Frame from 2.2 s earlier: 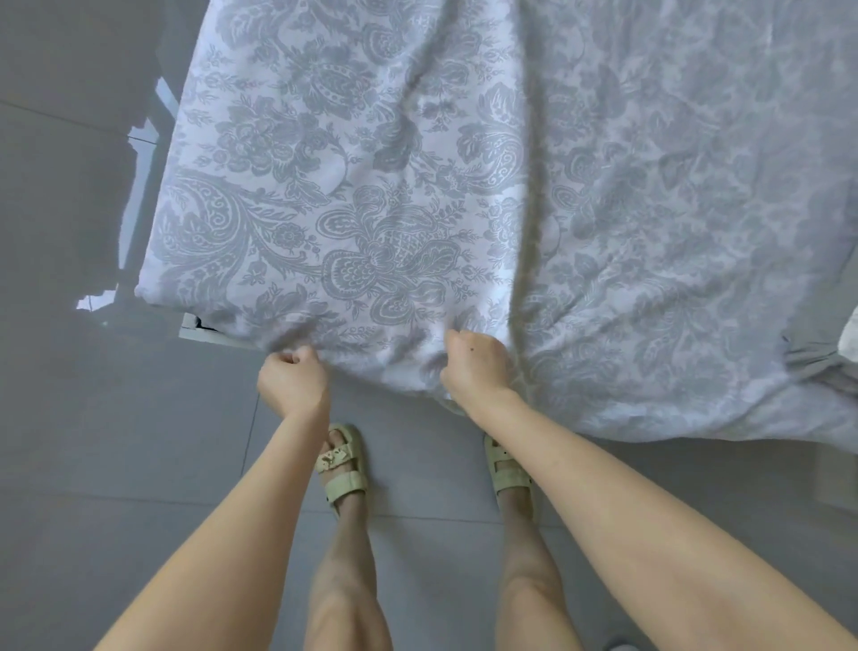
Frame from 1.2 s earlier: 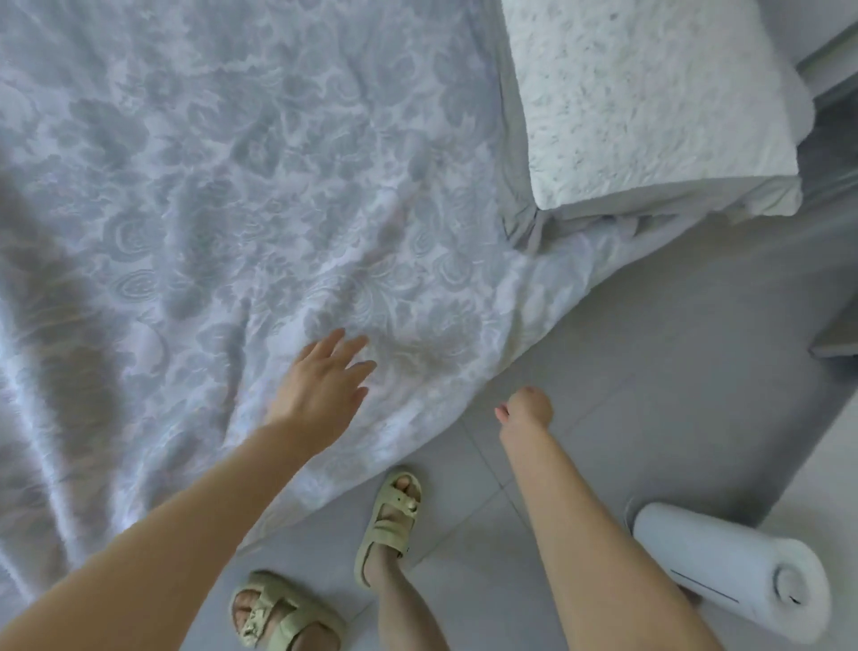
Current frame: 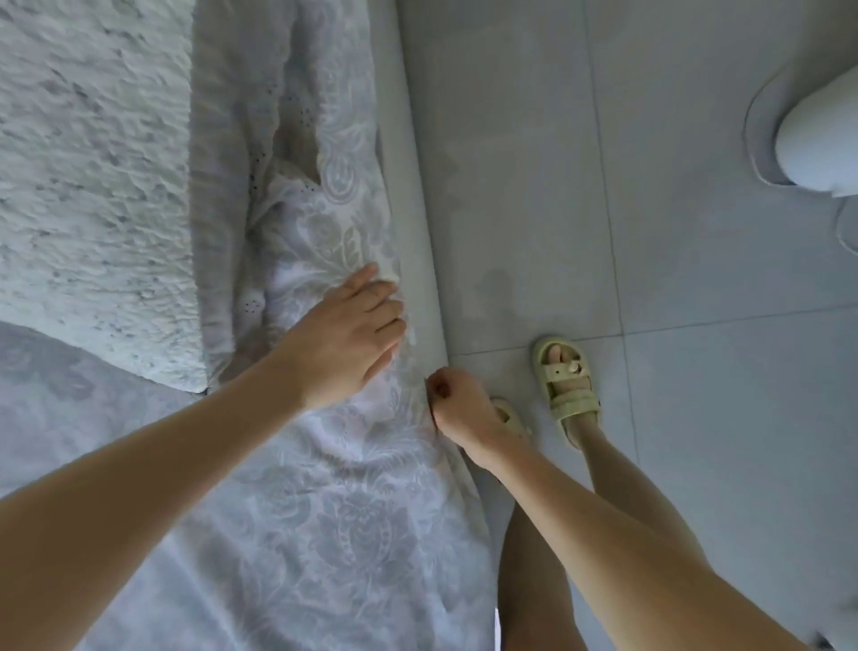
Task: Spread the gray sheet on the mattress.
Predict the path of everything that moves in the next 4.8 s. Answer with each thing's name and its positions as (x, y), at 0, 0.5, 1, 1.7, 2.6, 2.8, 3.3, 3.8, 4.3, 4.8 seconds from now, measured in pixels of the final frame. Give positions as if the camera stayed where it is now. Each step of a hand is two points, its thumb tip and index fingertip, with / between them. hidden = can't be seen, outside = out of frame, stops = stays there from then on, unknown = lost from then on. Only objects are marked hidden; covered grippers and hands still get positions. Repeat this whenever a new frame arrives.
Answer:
gray paisley bed sheet: (308, 456) (267, 441) (221, 422) (251, 433) (262, 460) (264, 467) (217, 519) (178, 565) (247, 515) (286, 540)
left hand: (392, 341)/(382, 329) (426, 336)/(390, 337) (410, 339)/(356, 334) (469, 366)/(410, 353) (478, 565)/(434, 551) (474, 589)/(409, 573) (403, 577)/(341, 568) (401, 546)/(404, 561) (443, 585)/(416, 577) outside
right hand: (436, 395)/(431, 408) (437, 411)/(421, 399) (387, 346)/(326, 373) (489, 499)/(442, 497) outside/(455, 604) outside/(437, 603) (464, 617)/(427, 632) (450, 631)/outside outside outside

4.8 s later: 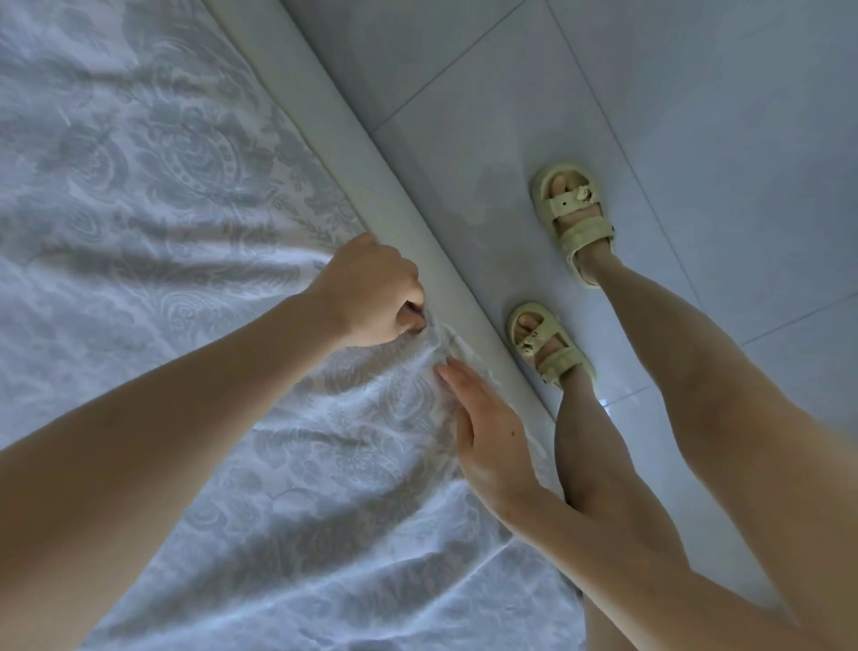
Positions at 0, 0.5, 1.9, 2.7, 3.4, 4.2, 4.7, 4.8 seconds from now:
gray paisley bed sheet: (214, 295) (250, 315) (334, 467) (412, 500) (391, 484) (275, 596) (279, 613) (285, 617)
left hand: (434, 308)/(423, 311) (436, 301)/(400, 310) (562, 435)/(505, 457) (591, 461)/(540, 481) (560, 466)/(517, 460) (488, 522)/(442, 475) (544, 624)/(517, 609) (523, 627)/(517, 599)
right hand: (462, 397)/(443, 360) (443, 402)/(436, 364) (612, 510)/(579, 489) (532, 516)/(503, 500) (559, 532)/(525, 549) (444, 425)/(472, 444) (533, 488)/(530, 506) (552, 505)/(551, 517)

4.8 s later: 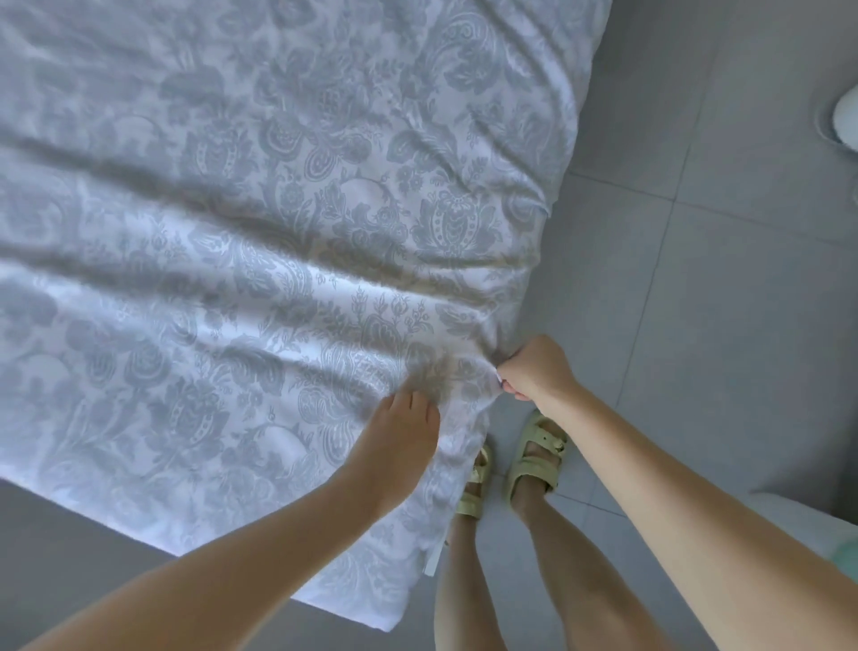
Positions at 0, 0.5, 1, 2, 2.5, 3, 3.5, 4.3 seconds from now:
gray paisley bed sheet: (268, 242) (274, 255) (259, 259) (179, 327) (195, 346) (206, 378) (195, 367) (197, 13)
left hand: (411, 435)/(423, 415) (421, 435)/(430, 418) (232, 510)/(209, 524) (253, 583)/(248, 622) (330, 602)/(350, 613) (344, 615)/(345, 643) (304, 583)/(301, 575) (311, 548)/(309, 526)
right hand: (509, 377)/(504, 381) (512, 372)/(519, 384) (445, 470)/(447, 439) (395, 468)/(383, 466) (454, 606)/(441, 575) unknown

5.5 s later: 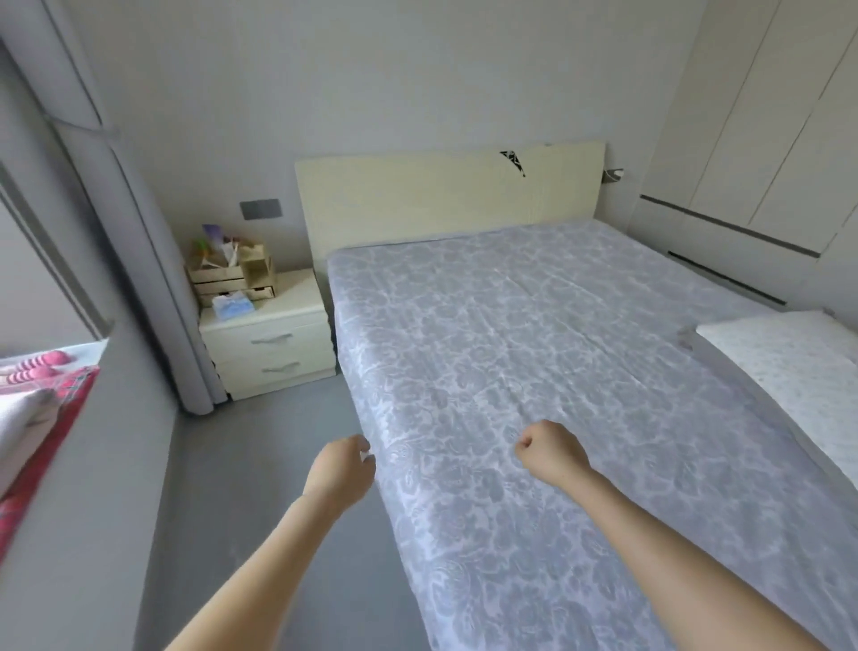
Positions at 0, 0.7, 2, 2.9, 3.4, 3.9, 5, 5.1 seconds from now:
gray paisley bed sheet: (563, 389) (563, 389) (434, 491) (436, 491) (427, 478) (473, 451) (492, 462) (489, 460)
left hand: (365, 449)/(364, 440) (316, 557)/(324, 558) (440, 600)/(460, 593) (434, 588)/(459, 587) (408, 595)/(427, 597) (419, 517)/(418, 531) (411, 525)/(412, 545) (408, 529)/(410, 544)
right hand: (523, 442)/(538, 451) (443, 550)/(431, 540) (423, 631)/(437, 630) (429, 607)/(444, 582) (382, 547)/(400, 546) (439, 537)/(468, 528) (456, 584)/(460, 583) (458, 583)/(457, 578)

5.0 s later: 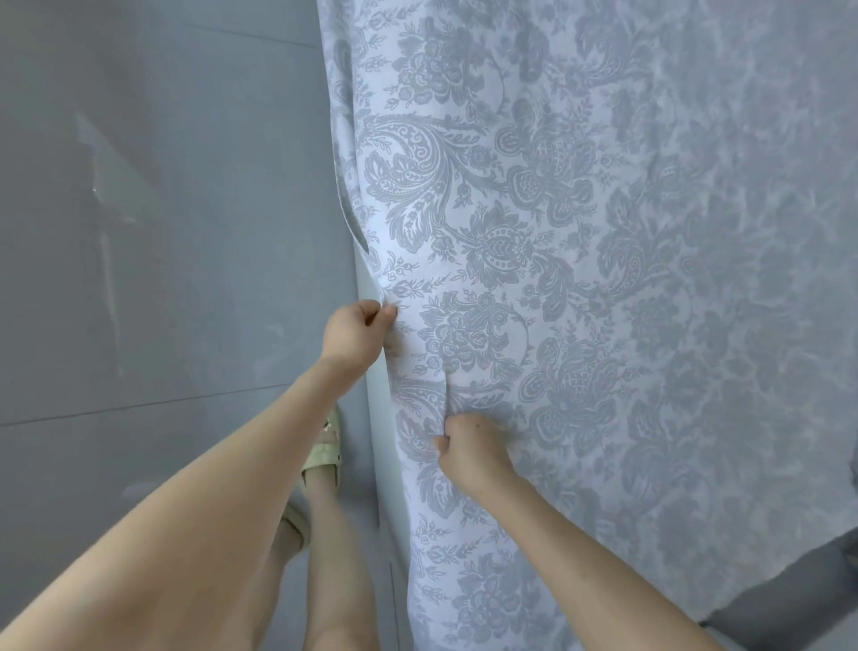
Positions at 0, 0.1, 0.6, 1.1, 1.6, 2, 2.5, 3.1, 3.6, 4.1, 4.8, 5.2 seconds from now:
gray paisley bed sheet: (603, 282) (601, 276) (603, 204) (481, 79) (484, 95) (499, 110) (496, 91) (460, 25) outside outside outside outside
left hand: (389, 307)/(381, 336) (382, 309)/(378, 336) (366, 237)/(378, 239) (373, 205)/(384, 199) (375, 172)/(407, 194) (375, 167)/(427, 186) (381, 214)/(437, 223) (343, 89)/(405, 110) (330, 54)/(382, 51) (364, 21)/(406, 28) outside outside
right hand: (442, 432)/(455, 451) (446, 433)/(455, 447) (434, 250)/(434, 242) (347, 148)/(338, 154) (356, 146)/(377, 159) (367, 177)/(406, 173) (351, 165)/(405, 177) (339, 42)/(385, 45) (361, 25)/(391, 39) outside outside outside

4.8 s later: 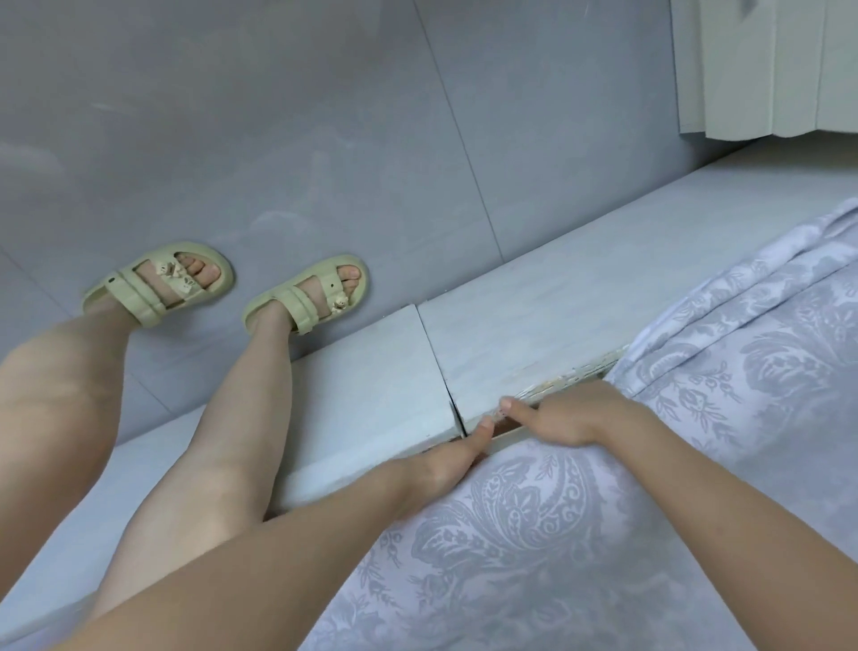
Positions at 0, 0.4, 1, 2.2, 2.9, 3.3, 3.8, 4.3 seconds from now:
gray paisley bed sheet: (630, 523) (705, 465) (793, 417) outside outside outside outside outside
left hand: (494, 411)/(504, 464) (534, 342)/(561, 401) (636, 341)/(623, 370) (693, 276)/(702, 341) (809, 273)/(805, 341) (833, 203)/(814, 275) outside outside
right hand: (499, 398)/(532, 409) (672, 302)/(659, 331) (713, 302)/(652, 309) outside/(809, 286) outside (850, 224)/(832, 259) outside outside

